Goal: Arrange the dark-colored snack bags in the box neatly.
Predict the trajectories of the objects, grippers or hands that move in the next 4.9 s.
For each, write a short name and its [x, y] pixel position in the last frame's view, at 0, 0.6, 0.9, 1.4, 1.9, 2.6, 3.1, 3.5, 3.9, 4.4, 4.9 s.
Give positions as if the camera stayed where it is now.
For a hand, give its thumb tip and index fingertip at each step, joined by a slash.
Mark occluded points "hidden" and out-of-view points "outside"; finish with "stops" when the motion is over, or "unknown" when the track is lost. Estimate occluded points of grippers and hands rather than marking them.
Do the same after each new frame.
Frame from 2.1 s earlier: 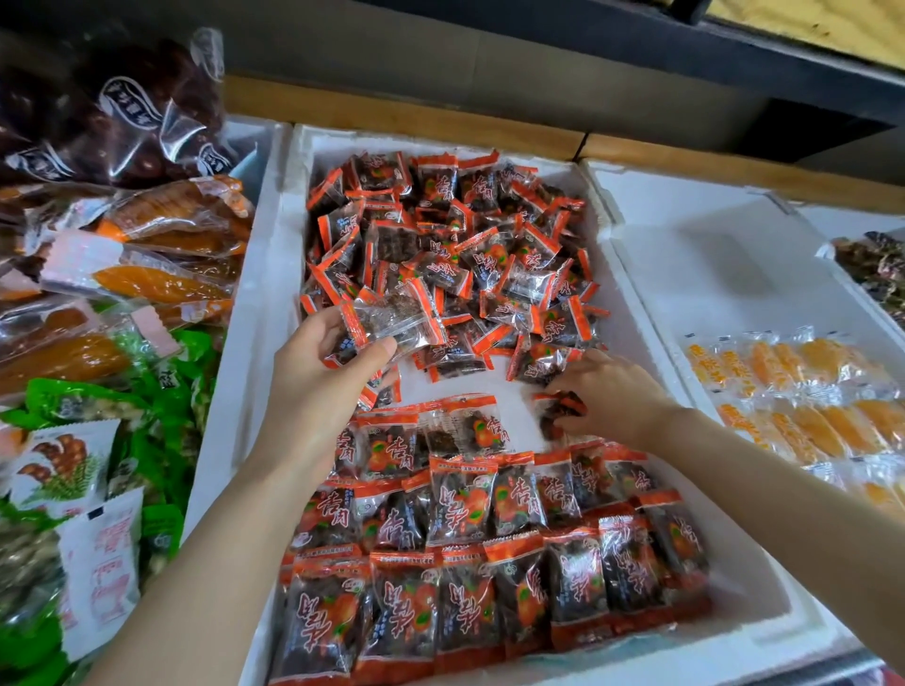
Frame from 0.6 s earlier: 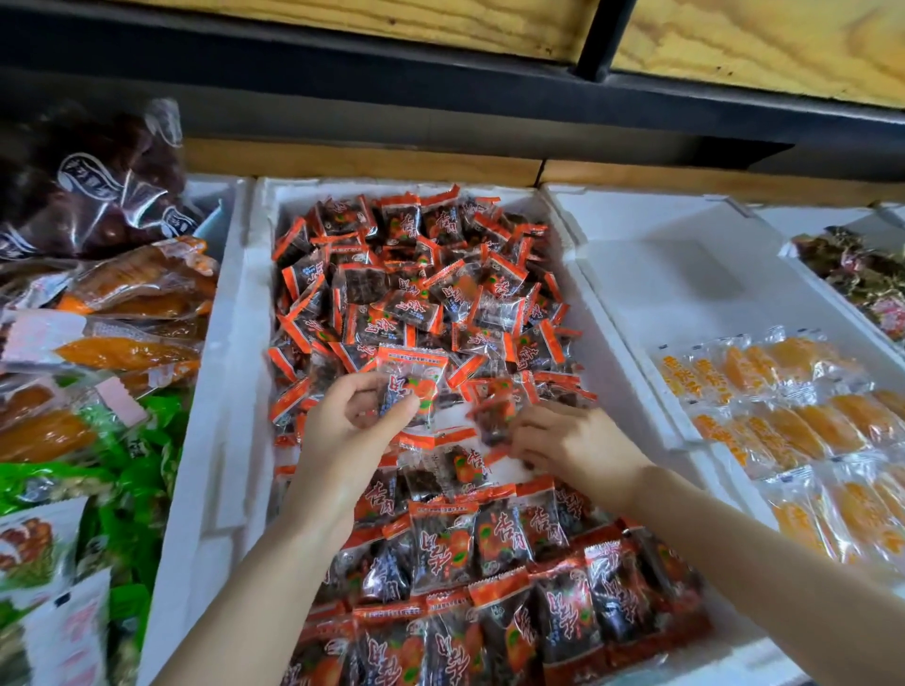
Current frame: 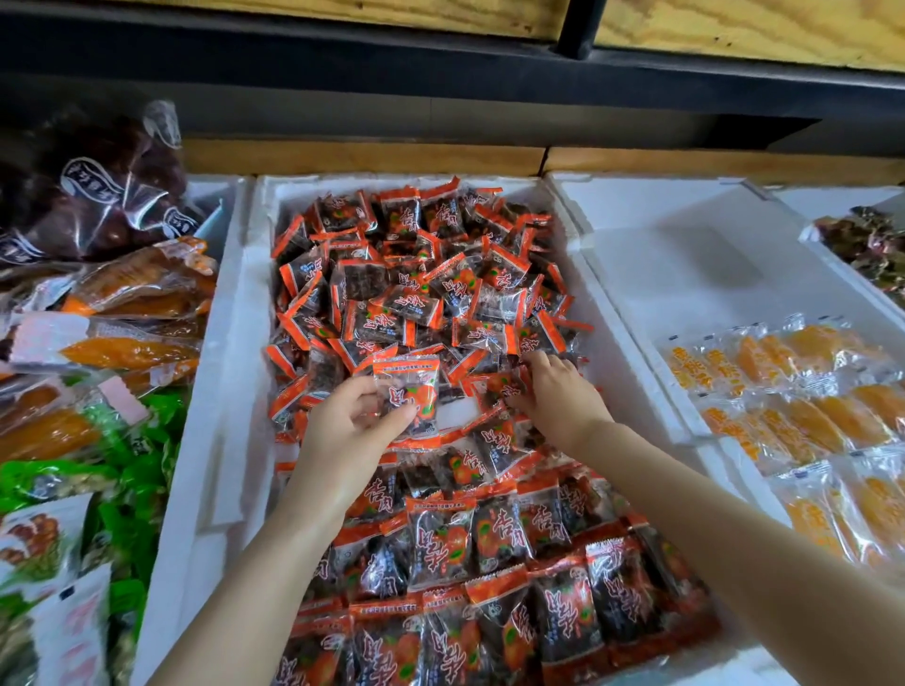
dark snack bag with orange edges: [409, 390] [363, 392] [323, 511] [301, 508] [302, 500] hidden hidden hidden hidden hidden hidden
dark snack bag with orange edges: [543, 338] [543, 353] [397, 471] [363, 486] stops
dark snack bag with orange edges: hidden hidden hidden hidden hidden hidden [313, 371] [308, 365] [301, 362] [264, 362] [274, 366]
dark snack bag with orange edges: hidden hidden hidden hidden hidden hidden [421, 340] [380, 360] [351, 382] [308, 378] [322, 384]
dark snack bag with orange edges: hidden hidden hidden hidden hidden hidden [439, 395] [418, 404] [401, 411] [399, 410] [447, 406]
left hand: [412, 400]/[401, 380] [366, 413]/[351, 404] [348, 531]/[331, 482] [331, 578]/[353, 495] [318, 563]/[322, 510] [363, 424]/[348, 379] [328, 357]/[323, 353] [350, 362]/[330, 350] [324, 356]/[308, 338] [293, 349]/[260, 353] [302, 356]/[293, 351]
right hand: [509, 393]/[527, 362] [541, 344]/[553, 338] [401, 445]/[401, 442] [371, 525]/[348, 474] [370, 568]/[341, 481] [427, 394]/[410, 348] [439, 353]/[432, 328] [373, 434]/[359, 379] [386, 429]/[385, 381] [391, 438]/[402, 369] [426, 412]/[430, 405]

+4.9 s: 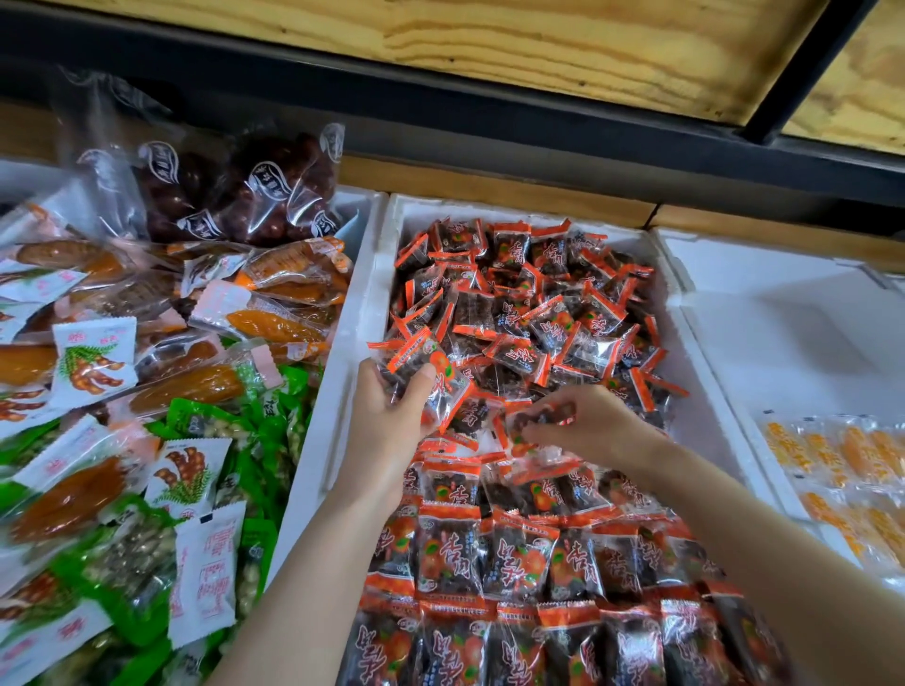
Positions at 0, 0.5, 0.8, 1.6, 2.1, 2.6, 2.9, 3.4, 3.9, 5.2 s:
dark snack bag with orange edges: [403, 362] [442, 381] [430, 372] [230, 540] [361, 635] outside outside outside [473, 575] [459, 566]
dark snack bag with orange edges: [440, 386] [469, 395] [473, 394] [325, 582] [470, 680] outside outside outside [595, 596] [576, 567]
dark snack bag with orange edges: [539, 430] [527, 397] [508, 508] [377, 654] stops
left hand: [429, 357]/[419, 352] [484, 378]/[471, 361] [470, 371]/[448, 355] [287, 557]/[291, 523] [403, 672]/[397, 610] outside/[590, 654] outside outside/[529, 647] [495, 593]/[481, 551] [507, 493]/[506, 443]
right hand: [520, 432]/[522, 426] [515, 404]/[541, 396] [508, 512]/[517, 506] [381, 603]/[369, 556] [508, 678]/[484, 650] outside outside outside [589, 596]/[585, 580] [611, 483]/[598, 453]

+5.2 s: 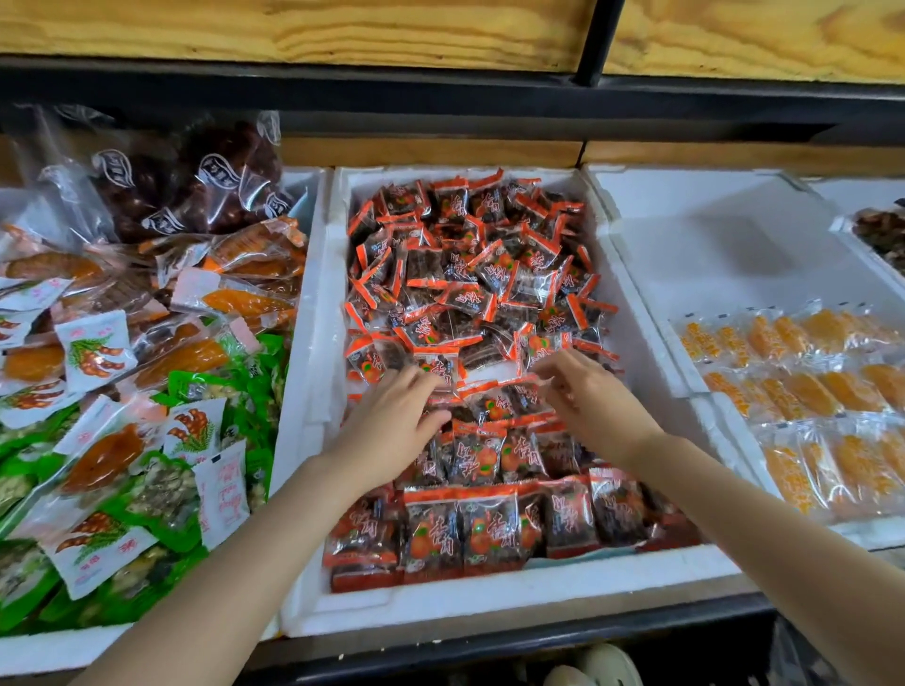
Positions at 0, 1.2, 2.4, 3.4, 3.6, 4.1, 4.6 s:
dark snack bag with orange edges: hidden [540, 407] [603, 483] [625, 495] [624, 502] stops
dark snack bag with orange edges: hidden [584, 400] [687, 407] [674, 469] [681, 489] [667, 495] [655, 483]
left hand: [455, 403]/[453, 367] [540, 380]/[540, 355] [607, 434]/[609, 418] [635, 448]/[637, 448] [633, 454]/[643, 461] [634, 458]/[628, 457] [625, 452]/[622, 457]
right hand: [540, 384]/[530, 363] [588, 383]/[618, 409] [722, 411]/[735, 421] [663, 453]/[658, 433] [665, 440]/[650, 437] [663, 436]/[633, 441] [661, 429]/[641, 428]

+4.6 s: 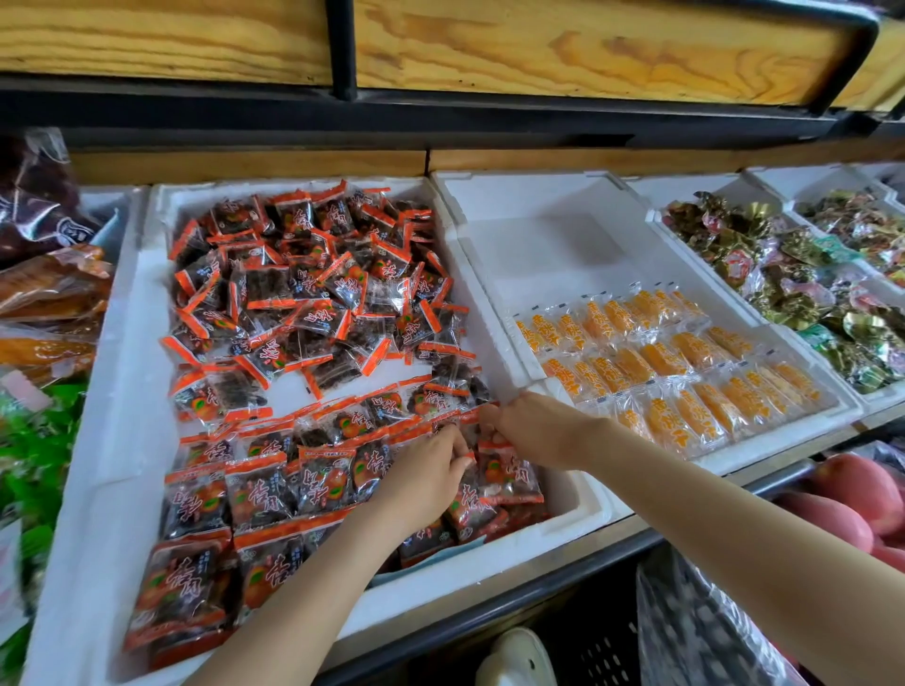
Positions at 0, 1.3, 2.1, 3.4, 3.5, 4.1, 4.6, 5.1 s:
dark snack bag with orange edges: [509, 472] [520, 490] stops
dark snack bag with orange edges: hidden hidden [446, 441] [422, 397] [439, 416] [455, 437] stops
dark snack bag with orange edges: hidden hidden [486, 434] [489, 396] [492, 416] [490, 431] stops
left hand: [473, 449]/[471, 454] [476, 458]/[475, 464] [441, 409]/[443, 388] [424, 373]/[424, 376] [440, 392]/[437, 390] [464, 434]/[457, 383] [348, 385]/[337, 335] [319, 341]/[332, 328]
right hand: [505, 420]/[490, 422] [506, 444]/[490, 444] [492, 428]/[475, 397] [490, 380]/[469, 382] [497, 386]/[464, 387] [479, 405]/[456, 391] [425, 366]/[410, 319] [405, 347]/[397, 333]

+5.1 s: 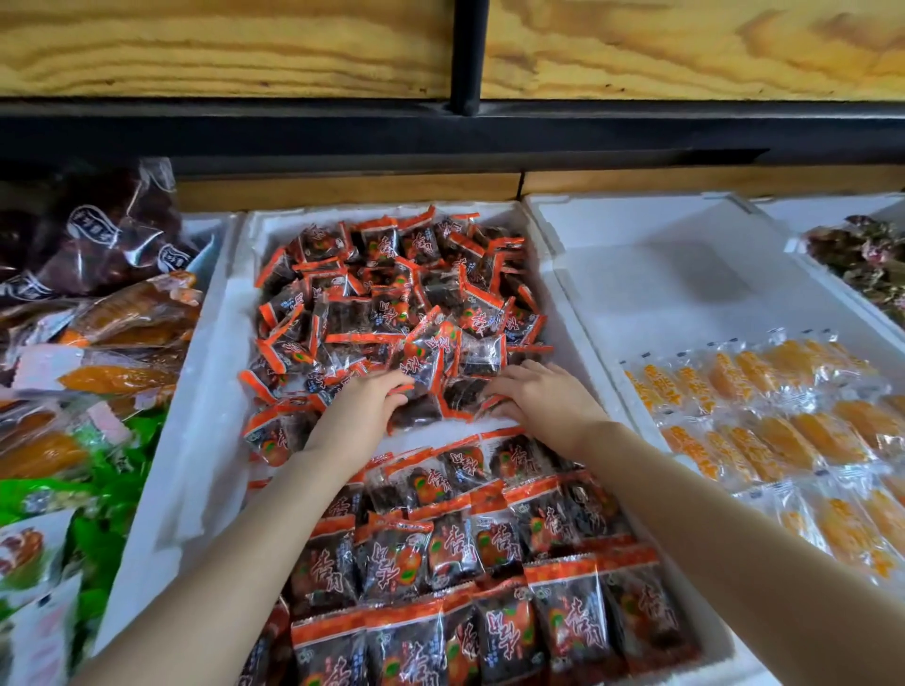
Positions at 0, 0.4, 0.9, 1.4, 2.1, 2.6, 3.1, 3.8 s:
dark snack bag with orange edges: [420, 371] [420, 385] [433, 468] [413, 485] hidden hidden hidden hidden
dark snack bag with orange edges: [471, 396] [494, 462] [488, 463] [477, 472] [568, 487] [597, 503] stops
left hand: [397, 384]/[411, 368] [395, 355]/[406, 354] [414, 416]/[431, 418] [430, 499]/[439, 464] [575, 488]/[547, 467] [602, 510]/[578, 454] [514, 443]/[505, 403] [423, 392]/[418, 377]
right hand: [491, 397]/[482, 378] [489, 436]/[498, 446] [477, 456]/[468, 461] [471, 484]/[483, 462] [582, 454]/[576, 451] [646, 474]/[630, 442] [620, 442]/[599, 408] [540, 384]/[510, 347]

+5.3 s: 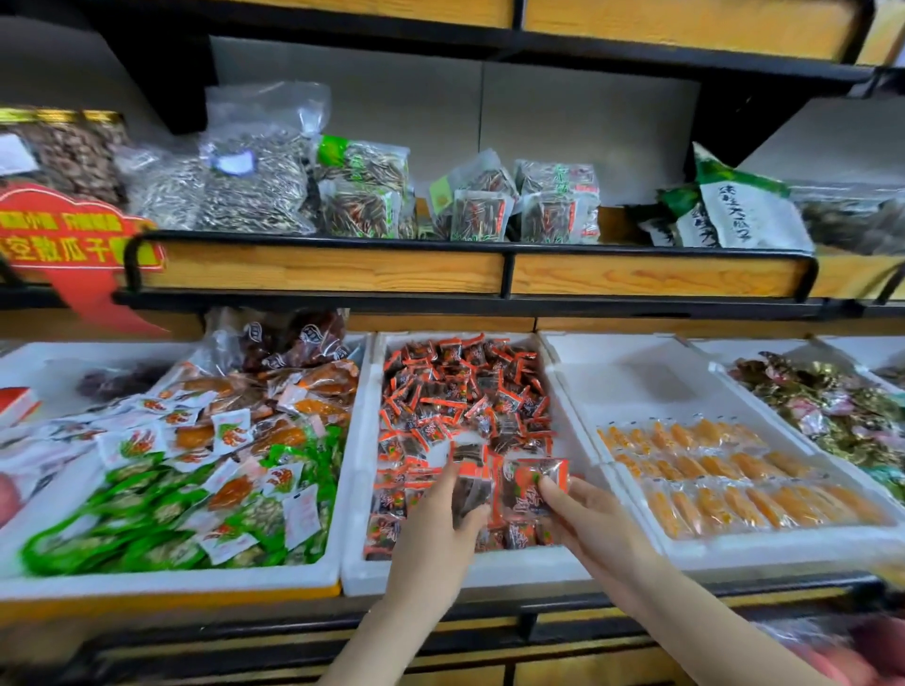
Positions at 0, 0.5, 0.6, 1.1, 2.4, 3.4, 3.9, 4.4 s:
dark snack bag with orange edges: [472, 489] [408, 462] [411, 462] [437, 475] [468, 539] [466, 540] [468, 548] [468, 548]
dark snack bag with orange edges: [536, 484] [498, 475] [474, 506] [468, 532] [508, 533] [505, 532] [508, 541] [508, 541]
left hand: [488, 491]/[452, 441] [412, 462]/[409, 447] [416, 462]/[413, 448] [439, 477]/[432, 457] [481, 539]/[480, 496] [479, 540]/[477, 497] [474, 495]/[472, 471] [426, 448]/[404, 406]
right hand: [537, 483]/[521, 488] [490, 471]/[491, 472] [474, 486]/[474, 481] [463, 484]/[461, 467] [503, 531]/[483, 498] [502, 508]/[501, 497] [499, 485]/[494, 476] [464, 460]/[460, 434]

